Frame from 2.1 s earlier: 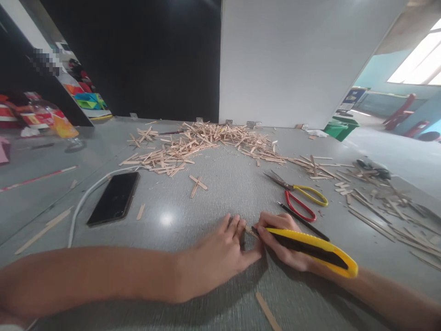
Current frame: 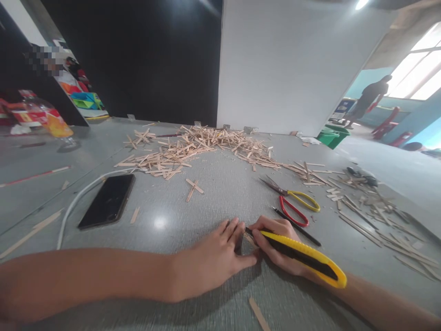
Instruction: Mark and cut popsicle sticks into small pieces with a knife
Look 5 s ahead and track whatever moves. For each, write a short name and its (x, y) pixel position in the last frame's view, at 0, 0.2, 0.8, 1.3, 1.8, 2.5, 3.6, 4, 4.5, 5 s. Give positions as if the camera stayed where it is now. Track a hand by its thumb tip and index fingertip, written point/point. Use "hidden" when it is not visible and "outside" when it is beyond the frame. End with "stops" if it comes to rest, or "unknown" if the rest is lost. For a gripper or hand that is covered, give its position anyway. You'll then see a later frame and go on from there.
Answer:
yellow utility knife: (299, 253) (298, 251) (298, 250) (296, 247) (297, 241) (299, 249) (277, 223) (269, 208) (265, 211) (264, 236)
notched popsicle stick: (249, 239) (249, 237) (249, 238) (249, 238) (248, 237) (249, 238) (236, 237) (230, 251) (234, 181) (234, 189)
left hand: (237, 260)/(252, 254) (236, 262)/(250, 255) (236, 261)/(250, 255) (238, 259)/(251, 254) (238, 257)/(255, 251) (235, 262)/(252, 254) (218, 249)/(225, 250) (212, 249)/(220, 253) (231, 196)/(235, 200) (225, 193)/(233, 193)
right hand: (252, 233)/(255, 241) (251, 232)/(255, 241) (251, 232)/(253, 239) (251, 229)/(260, 243) (252, 229)/(265, 243) (252, 231)/(257, 240) (261, 217)/(270, 190) (274, 210)/(287, 180) (274, 208)/(293, 179) (264, 238)/(272, 213)

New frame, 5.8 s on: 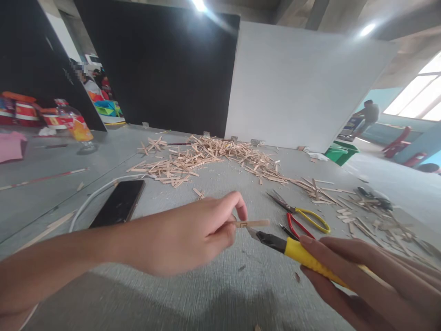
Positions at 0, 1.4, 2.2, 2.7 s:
yellow utility knife: (310, 260) (275, 255) (268, 255) (268, 252)
notched popsicle stick: (249, 223) (246, 251) stops
left hand: (238, 227)/(243, 230) (237, 250)/(227, 258) (236, 251)/(227, 258) (241, 245)/(229, 258)
right hand: (316, 272)/(301, 245) (275, 257)/(280, 262) (277, 253)/(273, 261) (272, 251)/(272, 261)

